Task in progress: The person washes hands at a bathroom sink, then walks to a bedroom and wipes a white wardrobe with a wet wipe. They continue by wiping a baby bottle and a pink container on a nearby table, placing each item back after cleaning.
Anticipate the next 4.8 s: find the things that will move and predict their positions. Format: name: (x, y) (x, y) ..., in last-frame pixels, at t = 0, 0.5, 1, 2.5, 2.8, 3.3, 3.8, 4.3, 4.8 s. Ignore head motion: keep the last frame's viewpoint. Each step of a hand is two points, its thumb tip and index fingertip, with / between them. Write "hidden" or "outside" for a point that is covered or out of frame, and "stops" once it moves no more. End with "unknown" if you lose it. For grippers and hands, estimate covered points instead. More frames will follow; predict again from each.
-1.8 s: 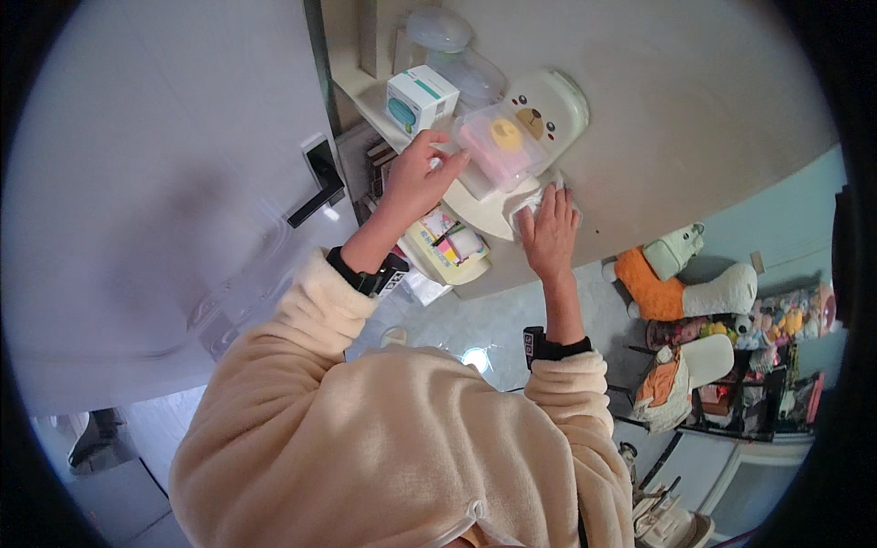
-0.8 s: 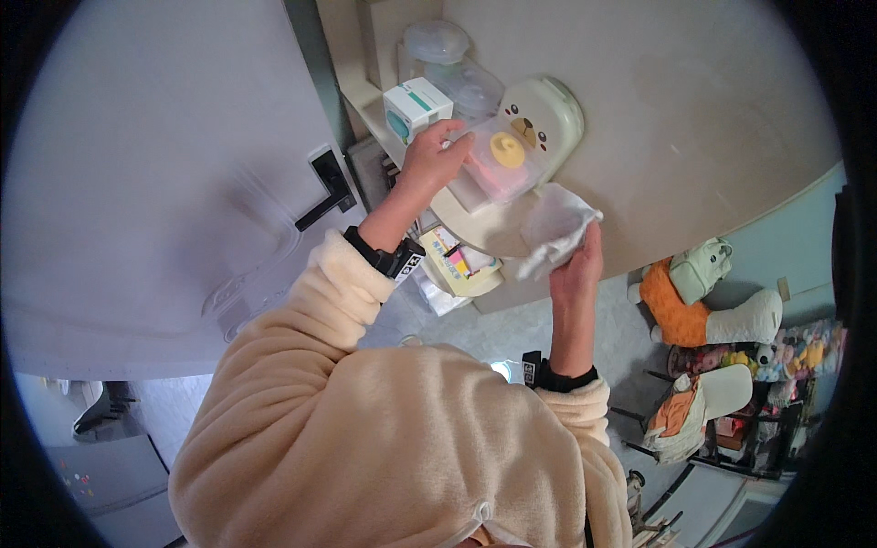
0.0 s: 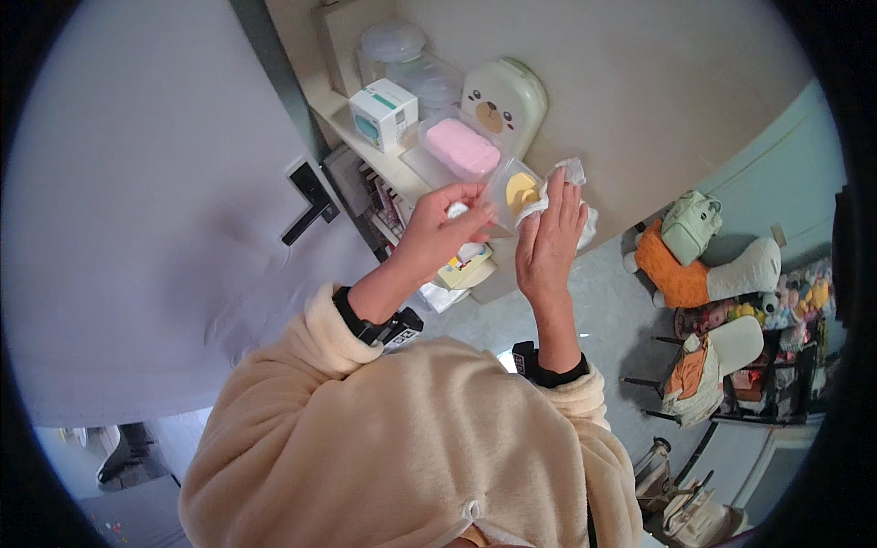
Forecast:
white wet wipe: (565, 199) (569, 240) (560, 315) outside outside outside outside (574, 450) (513, 177)
clear lid with yellow knob: (521, 193) hidden hidden (558, 541) stops
small crumpled white tissue: (456, 211) (465, 271) hidden hidden hidden hidden hidden hidden (378, 142)
left hand: (489, 205)/(491, 191) (484, 237)/(505, 228) (543, 273)/(542, 294) outside outside (567, 545)/(557, 545) (544, 537)/(532, 538) (514, 365)/(512, 365) (396, 142)/(397, 135)
right hand: (533, 216)/(558, 175) (490, 271)/(496, 230) (500, 342)/(500, 331) outside outside outside outside (597, 459)/(591, 437) (534, 188)/(526, 175)

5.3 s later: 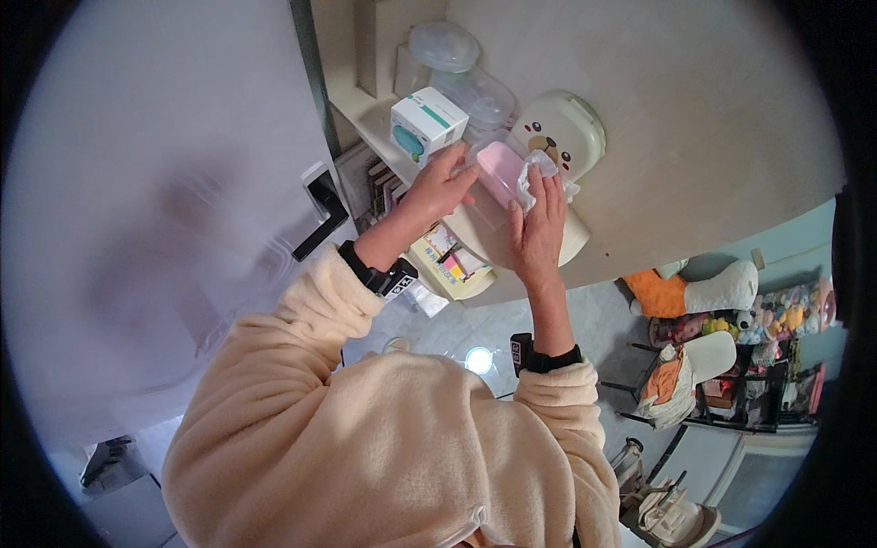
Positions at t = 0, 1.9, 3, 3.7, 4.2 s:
white wet wipe: (539, 175) (571, 329) (652, 412) outside outside
clear container with pink contents: (504, 171) hidden (624, 434) outside outside
small crumpled white tissue: hidden hidden (568, 430) (584, 545) outside
left hand: (476, 168)/(469, 147) (516, 369)/(540, 298) (611, 418)/(599, 403) (611, 542)/(599, 538) outside
right hand: (514, 204)/(534, 168) (510, 367)/(520, 324) (652, 432)/(649, 411) outside outside

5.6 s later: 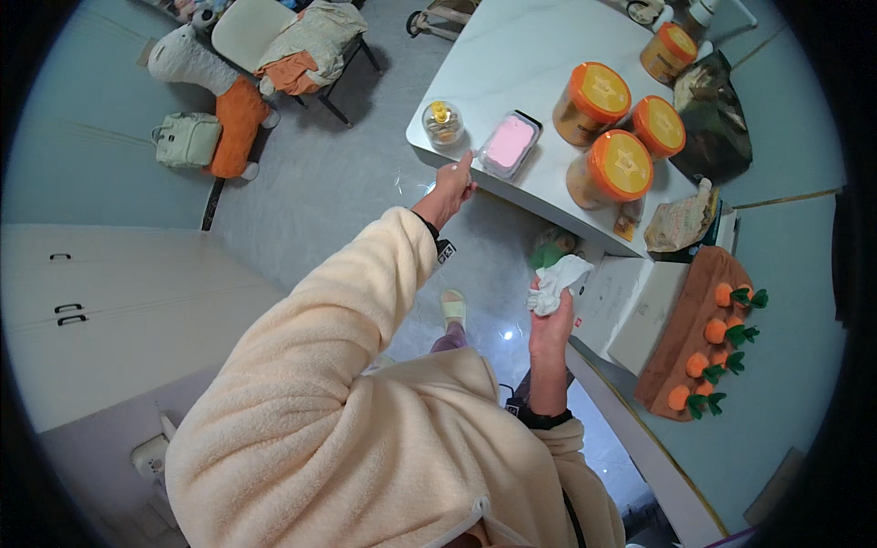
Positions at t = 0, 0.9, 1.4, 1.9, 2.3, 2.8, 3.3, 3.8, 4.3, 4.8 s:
white wet wipe: (558, 282) (295, 352) (160, 435) (190, 464) (203, 472) (182, 468) (177, 465) (181, 465) (185, 465) (173, 457)
small crumpled white tissue: hidden hidden (226, 496) (212, 480) (240, 491) (228, 487) (224, 498) (215, 489) (197, 485) (218, 473)
left hand: (472, 154)/(474, 170) (269, 408)/(273, 398) (210, 494)/(208, 486) (208, 478)/(208, 474) (218, 486)/(222, 477) (213, 480)/(212, 472) (210, 492)/(205, 483) (199, 484)/(196, 473) (185, 476)/(177, 474) (193, 472)/(191, 448)
right hand: (561, 286)/(552, 272) (273, 337)/(278, 343) (155, 433)/(153, 429) (202, 467)/(186, 469) (215, 471)/(201, 478) (192, 469)/(173, 469) (196, 472)/(178, 471) (176, 468)/(174, 460) (197, 481)/(183, 463) (179, 463)/(175, 452)

